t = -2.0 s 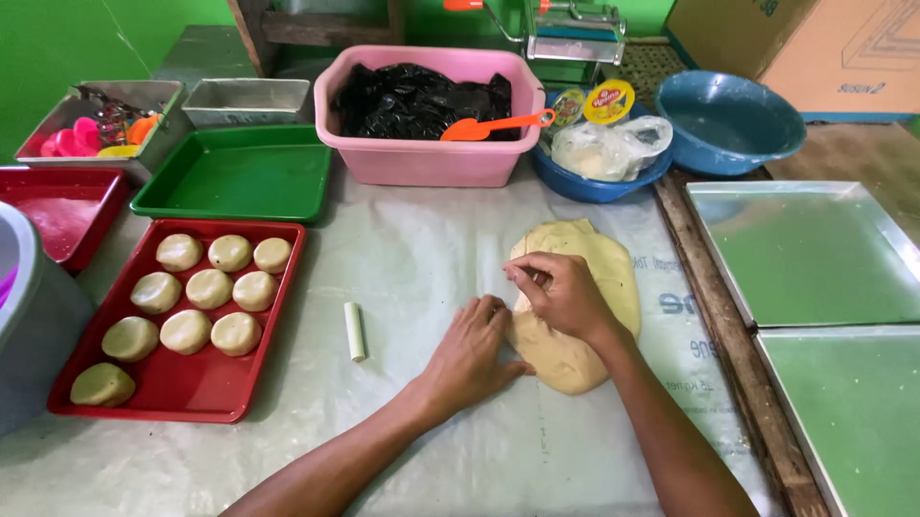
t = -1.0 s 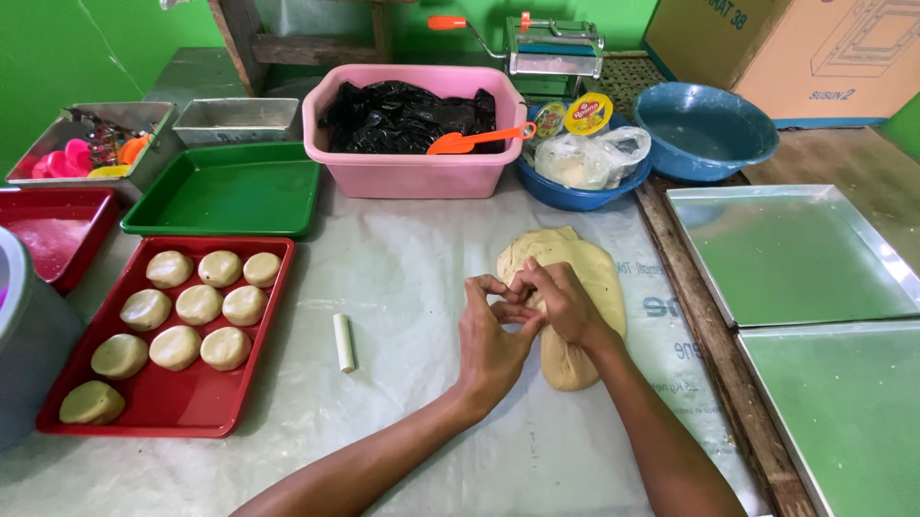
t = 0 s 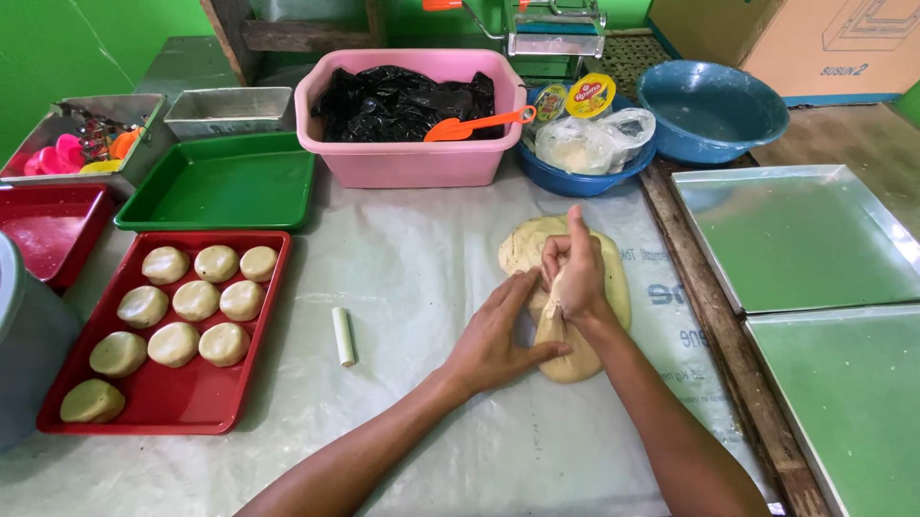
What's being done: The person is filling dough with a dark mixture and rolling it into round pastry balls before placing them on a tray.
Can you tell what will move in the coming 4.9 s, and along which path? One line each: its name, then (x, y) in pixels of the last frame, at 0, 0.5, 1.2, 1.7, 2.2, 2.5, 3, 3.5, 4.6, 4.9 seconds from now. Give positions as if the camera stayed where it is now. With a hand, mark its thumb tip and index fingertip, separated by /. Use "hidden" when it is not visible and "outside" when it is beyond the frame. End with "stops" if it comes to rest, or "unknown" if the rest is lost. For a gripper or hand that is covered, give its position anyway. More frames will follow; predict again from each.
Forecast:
small piece of pale dough: (559, 284) (603, 278) (590, 276) (554, 265) (561, 279) (565, 270) (577, 246) (591, 224) (605, 261) (609, 267)
left hand: (563, 355)/(536, 275) (573, 351)/(562, 291) (567, 343)/(558, 306) (562, 322)/(547, 309) (563, 320)/(549, 311) (564, 316)/(541, 317) (564, 314)/(532, 320) (562, 325)/(546, 304) (551, 316)/(547, 302) (556, 319)/(548, 303)
right hand: (579, 209)/(556, 276) (652, 209)/(612, 272) (626, 219)/(597, 261) (539, 306)/(534, 251) (546, 298)/(539, 268) (547, 277)/(541, 251) (555, 259)/(562, 226) (612, 228)/(595, 190) (620, 209)/(606, 237) (609, 213)/(592, 238)

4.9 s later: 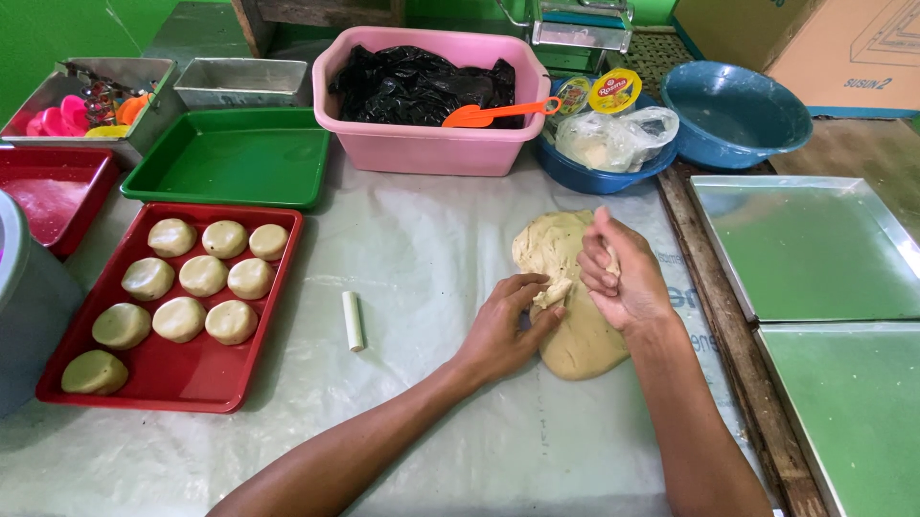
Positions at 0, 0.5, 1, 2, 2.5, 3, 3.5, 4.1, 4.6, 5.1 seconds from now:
small piece of pale dough: (611, 261) (612, 252) (597, 278) (604, 262) (635, 256) (609, 261) (608, 263) (601, 266) (607, 264) (490, 287)
left hand: (559, 314)/(550, 299) (555, 305)/(547, 302) (551, 298)/(540, 314) (551, 302)/(546, 308) (556, 307)/(548, 301) (547, 300)/(558, 300) (563, 313)/(561, 308) (573, 327)/(565, 312) (556, 296)/(538, 246) (486, 242)/(535, 257)
right hand: (609, 208)/(594, 234) (576, 244)/(588, 269) (568, 294)/(564, 287) (569, 272)/(565, 260) (652, 207)/(627, 258) (615, 208)/(601, 254) (610, 206)/(595, 248) (595, 213)/(587, 254) (635, 206)/(605, 257) (488, 301)/(485, 271)

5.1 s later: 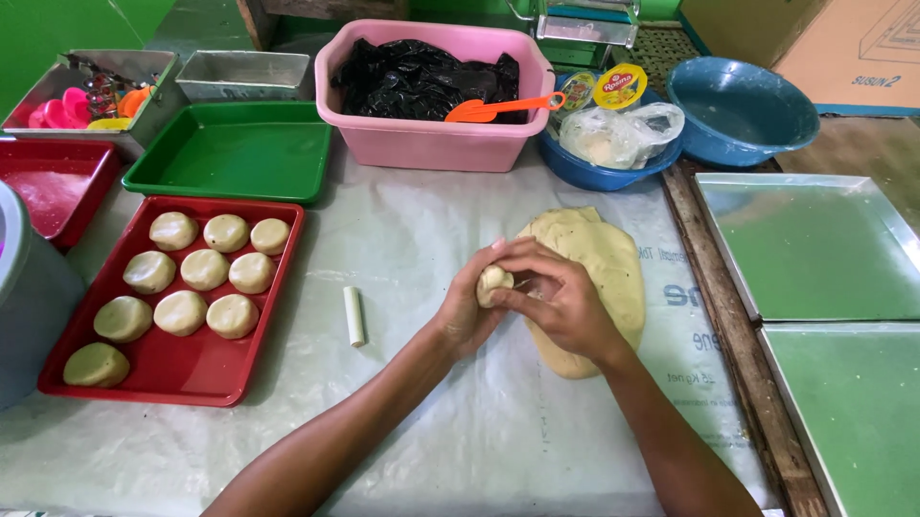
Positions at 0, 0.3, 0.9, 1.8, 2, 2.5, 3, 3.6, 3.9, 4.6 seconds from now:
small piece of pale dough: (494, 283) (497, 274) (508, 290) (488, 267) (488, 284) (486, 275) (474, 272) (488, 286) (485, 272) (480, 275)
left hand: (491, 238)/(539, 253) (518, 259)/(531, 261) (547, 293)/(542, 287) (511, 254)/(525, 242) (489, 251)/(526, 237) (510, 255)/(524, 251) (508, 251)/(493, 295) (486, 240)/(523, 258) (520, 253)/(526, 250) (497, 243)/(474, 290)
right hand: (492, 297)/(489, 267) (539, 281)/(544, 266) (558, 309)/(560, 305) (551, 269)/(551, 251) (507, 288)/(518, 264) (554, 260)/(544, 244) (540, 300)/(541, 297) (534, 274)/(543, 248) (509, 281)/(504, 270) (525, 290)/(526, 283)

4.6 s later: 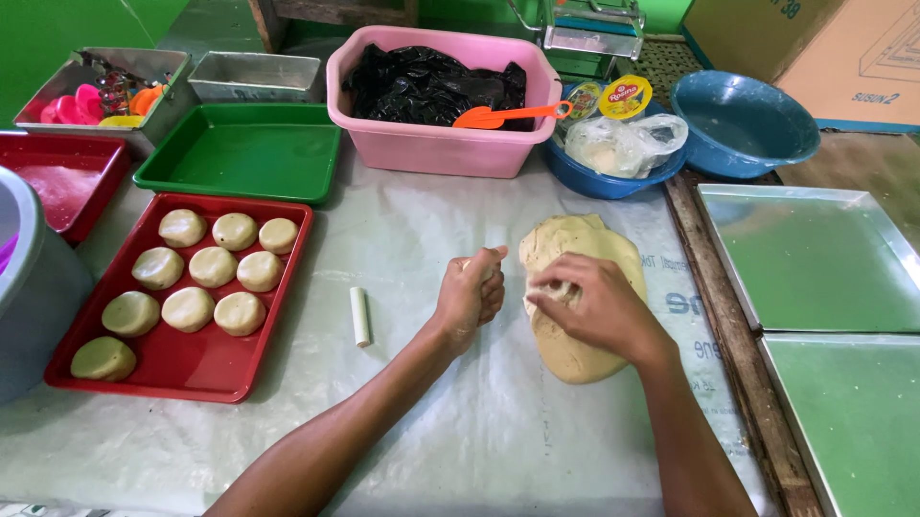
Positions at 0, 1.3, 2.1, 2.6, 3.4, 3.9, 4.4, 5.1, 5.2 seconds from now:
small piece of pale dough: (486, 277) hidden (498, 299) (489, 292) (474, 280) (465, 261) (424, 250) (518, 264) (477, 285)
left hand: (504, 246)/(480, 292) (496, 240)/(488, 299) (513, 257)/(527, 264) (494, 239)/(490, 286) (487, 249)/(478, 292) (490, 263)/(493, 245) (419, 211)/(429, 261) (414, 211)/(485, 225) (398, 203)/(473, 206)
right hand: (531, 293)/(531, 286) (536, 304)/(533, 300) (513, 293)/(520, 283) (524, 276)/(520, 260) (531, 304)/(564, 229) (506, 274)/(520, 230) (414, 267)/(415, 227) (493, 233)/(489, 269) (437, 269)/(438, 275)

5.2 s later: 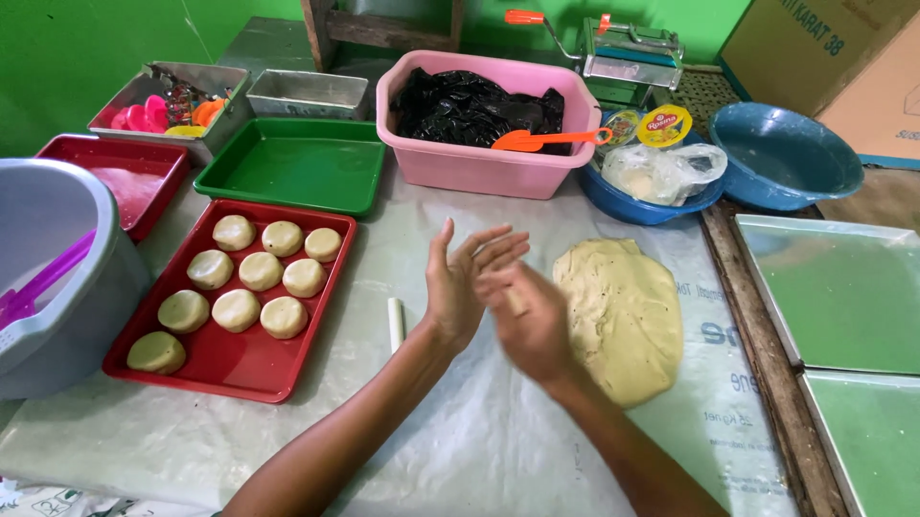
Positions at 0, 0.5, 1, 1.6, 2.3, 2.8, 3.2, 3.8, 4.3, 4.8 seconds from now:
small piece of pale dough: (516, 300) (524, 309) (513, 304) (505, 299) (495, 300) (503, 311) (560, 329) hidden hidden (537, 295)
left hand: (440, 219)/(509, 224) (488, 272)/(503, 218) (538, 307)/(497, 217) (486, 261)/(458, 193) (478, 256)/(438, 191) (509, 270)/(459, 176) (596, 404)/(553, 248) (503, 281)/(475, 202) (485, 237)/(478, 224) (504, 239)/(543, 274)
right hand: (478, 284)/(477, 289) (535, 254)/(533, 199) (511, 314)/(525, 219) (537, 280)/(501, 225) (532, 304)/(492, 233) (536, 288)/(479, 272) (635, 268)/(558, 216) (530, 275)/(476, 260) (510, 268)/(502, 270) (526, 279)/(522, 252)

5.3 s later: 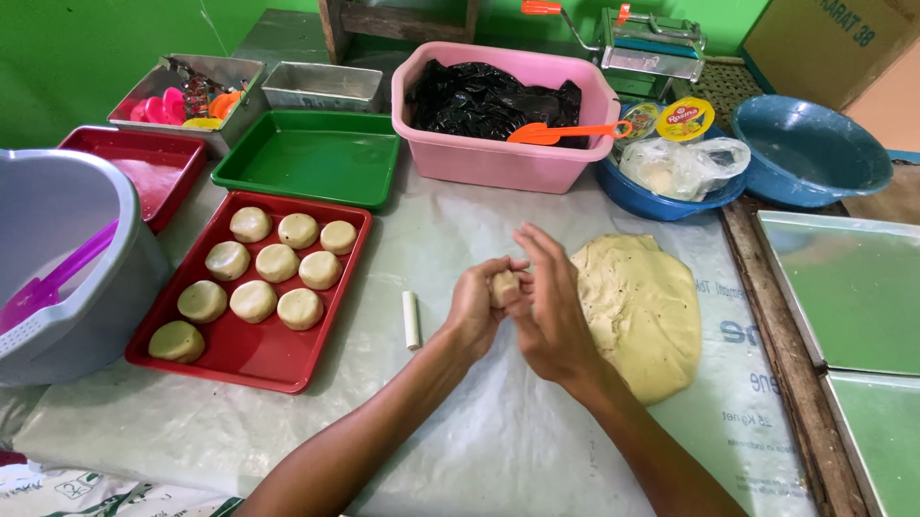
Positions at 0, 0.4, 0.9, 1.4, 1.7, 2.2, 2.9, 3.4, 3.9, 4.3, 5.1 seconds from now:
small piece of pale dough: (505, 289) (495, 291) (514, 300) (537, 311) (503, 303) (515, 312) (527, 315) (584, 326) (491, 298) (540, 265) (536, 282)
left hand: (504, 255)/(524, 265) (496, 231)/(505, 289) (472, 230)/(529, 246) (513, 287)/(530, 234) (480, 259)/(464, 195) (495, 295)/(480, 190) (514, 277)/(493, 180) (621, 381)/(591, 251) (441, 209)/(469, 211) (544, 252)/(545, 266) (546, 275)/(529, 226)
right hand: (502, 293)/(512, 237) (519, 283)/(517, 244) (504, 281)/(499, 251) (563, 258)/(548, 215) (525, 285)/(499, 225) (541, 276)/(504, 255) (557, 284)/(512, 259) (620, 260)/(589, 218) (480, 334)/(480, 260) (523, 280)/(544, 242) (514, 311)/(516, 234)

